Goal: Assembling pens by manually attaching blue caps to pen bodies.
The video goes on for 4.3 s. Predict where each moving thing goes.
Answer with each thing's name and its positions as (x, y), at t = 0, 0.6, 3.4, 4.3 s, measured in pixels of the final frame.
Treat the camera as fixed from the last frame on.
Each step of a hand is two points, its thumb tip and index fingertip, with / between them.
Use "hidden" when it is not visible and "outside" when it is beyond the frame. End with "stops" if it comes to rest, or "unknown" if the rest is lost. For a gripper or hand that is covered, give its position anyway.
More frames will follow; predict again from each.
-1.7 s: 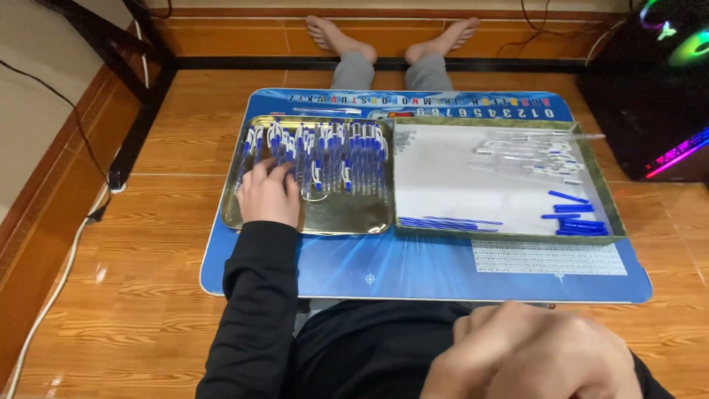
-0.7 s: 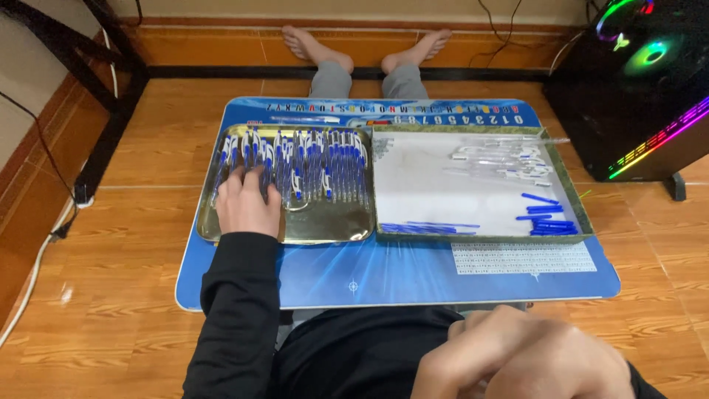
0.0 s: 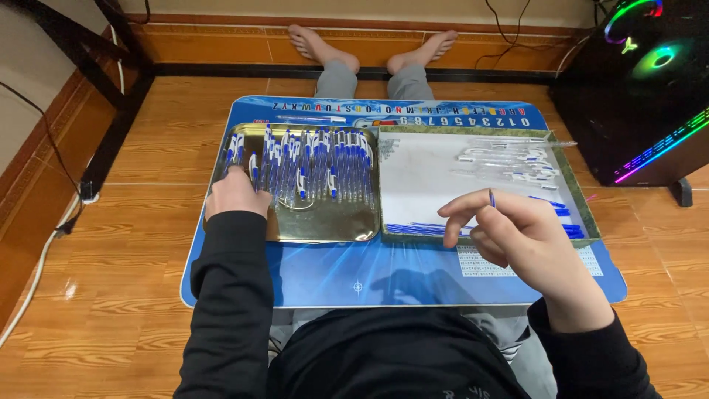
blue ink refill: (492, 199) (493, 164) hidden (532, 82)
clear pen with white clip: (236, 158) (433, 190) (368, 129) (388, 129)
blue pen cap: hidden (461, 165) (359, 84) (475, 94)
left hand: (259, 194)/(244, 183) (401, 222)/(402, 182) (369, 116)/(369, 110) (382, 137)/(384, 126)
right hand: (479, 210)/(447, 213) (470, 165)/(451, 151) unknown

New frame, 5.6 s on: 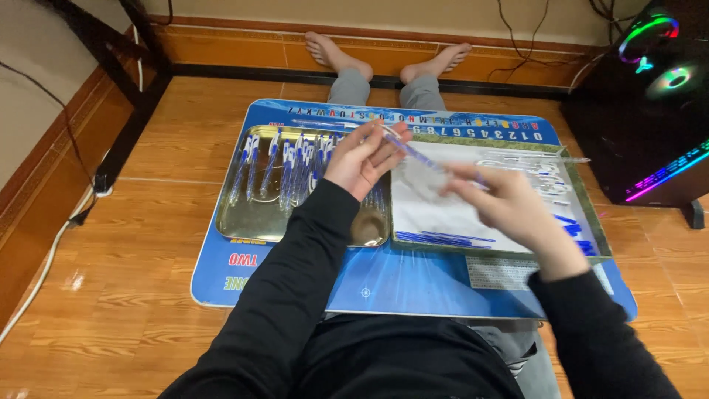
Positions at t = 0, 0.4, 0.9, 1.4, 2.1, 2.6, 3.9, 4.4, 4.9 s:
blue ink refill: (479, 184) (486, 113) (566, 112) (530, 163) (490, 113) hidden (457, 119) (441, 172) (429, 210)
clear pen with white clip: (415, 154) (451, 102) (543, 98) (512, 177) hidden hidden hidden hidden hidden
blue ink refill: hidden hidden (421, 105) (408, 103) (428, 114) (422, 107) (415, 116) (445, 135) (431, 230)
left hand: (377, 127)/(382, 121) (400, 141)/(413, 145) (389, 135)/(405, 136) (380, 130)/(393, 128) (396, 139)/(402, 137) (391, 137)/(398, 138) (402, 140)/(408, 143) (400, 140)/(406, 143) (385, 136)/(396, 137)
right hand: (459, 181)/(449, 168) (448, 107)/(445, 96) (540, 101)/(548, 100) (519, 175)/(519, 166) (471, 112)/(453, 98) (431, 128)/(424, 137) (429, 103)/(422, 102) (431, 145)/(429, 129) (421, 230)/(422, 227)

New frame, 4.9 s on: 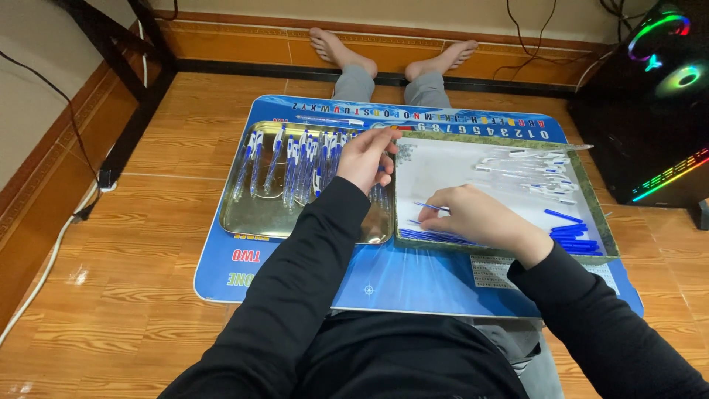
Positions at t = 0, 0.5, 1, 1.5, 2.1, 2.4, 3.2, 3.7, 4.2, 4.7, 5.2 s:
blue ink refill: (432, 207) (433, 216) (435, 209) (438, 202) (443, 196) (440, 199) (450, 193) (451, 173) (472, 180) (495, 139) (470, 153)
clear pen with white clip: hidden hidden hidden hidden hidden hidden (313, 147) (390, 142) (410, 137) (420, 154) (420, 151)
blue pen cap: hidden hidden hidden hidden hidden hidden hidden (364, 97) (380, 105) (379, 125) (379, 124)
left hand: (388, 133)/(399, 134) (367, 132)/(371, 134) (336, 147)/(333, 146) (328, 158)/(328, 141) (319, 152)/(317, 139) (318, 154)/(316, 138) (317, 147)/(314, 136) (369, 113)/(370, 94) (401, 124)/(392, 108) (407, 132)/(397, 131) (408, 130)/(394, 132)
right hand: (425, 227)/(425, 225) (426, 234)/(426, 233) (425, 221)/(421, 223) (429, 211)/(424, 213) (437, 203)/(429, 210) (434, 204)/(427, 212) (440, 197)/(434, 209) (429, 174)/(415, 162) (447, 169)/(427, 168) (483, 134)/(462, 140) (460, 150)/(440, 144)

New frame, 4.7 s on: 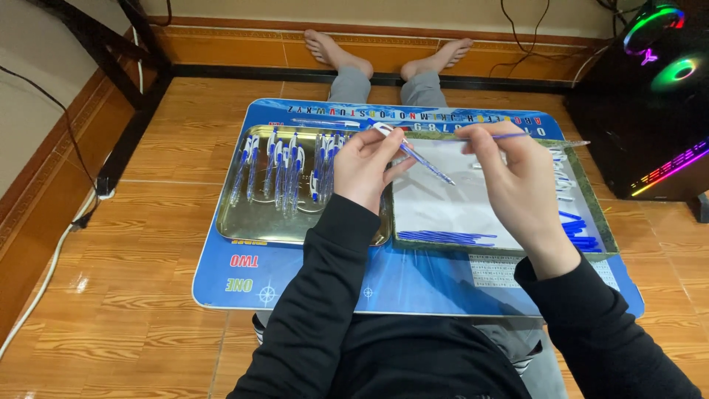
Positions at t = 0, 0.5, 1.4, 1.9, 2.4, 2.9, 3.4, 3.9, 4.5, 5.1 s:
blue ink refill: (487, 137) (462, 151) (485, 137) (519, 135) (568, 203) (580, 218) (578, 218) (546, 187) (515, 130) (588, 115)
clear pen with white clip: (413, 154) (414, 150) (421, 172) (443, 170) (403, 183) (407, 186) (411, 188) (435, 182) (479, 127) (569, 103)
blue pen cap: (371, 125) (370, 125) (418, 126) (472, 147) (558, 220) (566, 222) (563, 231) (554, 235) hidden hidden
left hand: (400, 131)/(391, 131) (400, 130)/(387, 132) (435, 151)/(428, 142) (458, 177)/(454, 168) (419, 154)/(430, 155) (422, 155)/(433, 159) (425, 158)/(437, 162) (414, 156)/(417, 130) (420, 160)/(423, 154) (398, 156)/(411, 151)
right hand: (475, 132)/(454, 138) (452, 149)/(431, 144) (486, 129)/(457, 130) (496, 127)/(473, 132) (550, 209)/(556, 206) (565, 232)/(567, 231) (559, 231)/(566, 232) (528, 189)/(516, 197) (481, 129)/(468, 117) (559, 113)/(561, 101)

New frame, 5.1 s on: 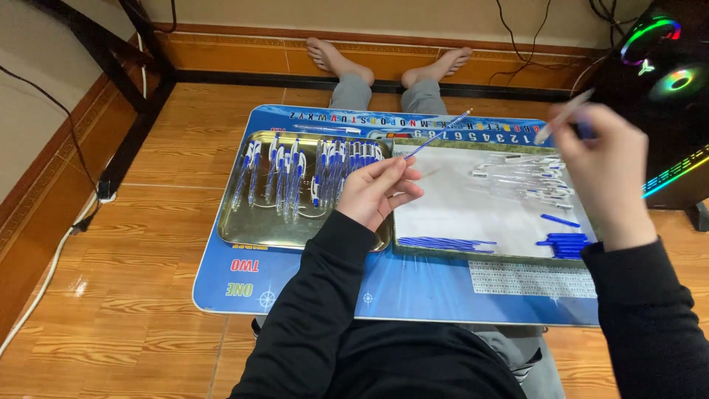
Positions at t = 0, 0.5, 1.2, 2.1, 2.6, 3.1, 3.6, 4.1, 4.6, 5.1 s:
blue ink refill: (583, 129) (534, 164) (498, 117) hidden hidden (444, 120) (429, 201) (424, 216) (426, 219) (418, 222)
clear pen with white clip: (564, 116) (523, 179) hidden hidden hidden hidden hidden hidden hidden hidden
blue ink refill: (436, 135) (422, 130) (436, 146) (423, 139) (424, 141) (415, 142) (428, 226) (427, 241) hidden hidden
left hand: (398, 165)/(411, 160) (387, 160)/(405, 155) (407, 172)/(416, 167) (403, 173)/(410, 169) (404, 174)/(409, 170) (403, 172)/(409, 174) (397, 176)/(405, 173) (397, 177)/(407, 174) (324, 150)/(332, 146) (291, 165)/(288, 160)
right hand: (554, 125)/(556, 115) (527, 170)/(533, 158) (478, 120)/(460, 113) (395, 156)/(401, 163) (399, 154)/(400, 160) (419, 130)/(408, 125) (423, 222)/(422, 220) (420, 237)/(418, 237) (417, 240)/(417, 239) (410, 242)/(407, 242)

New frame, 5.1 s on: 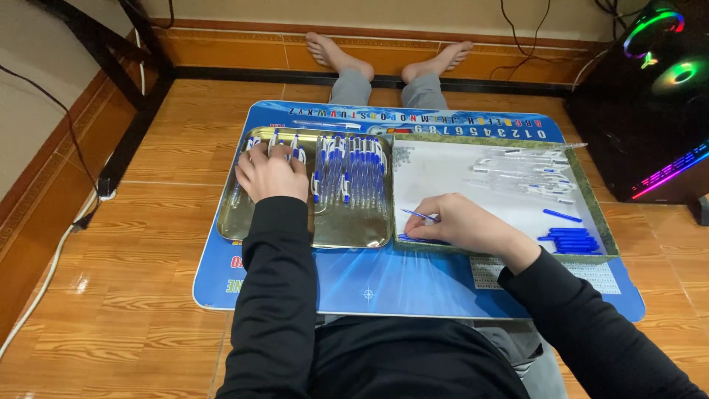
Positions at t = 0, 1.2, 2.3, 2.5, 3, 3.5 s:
blue ink refill: (421, 216) (432, 197) (460, 181) (504, 154) (476, 165) (490, 159)
clear pen with white clip: hidden (264, 161) (348, 144) (409, 159) (423, 171) (418, 158)
left hand: (291, 159)/(289, 154) (289, 168)/(281, 156) (361, 144)/(352, 136) (413, 152)/(404, 155) (423, 150)/(415, 158) (430, 150)/(415, 152)
right hand: (412, 237)/(409, 236) (419, 206)/(413, 216) (461, 160)/(439, 171) (495, 145)/(469, 150) (473, 161)/(446, 151) (481, 151)/(449, 159)

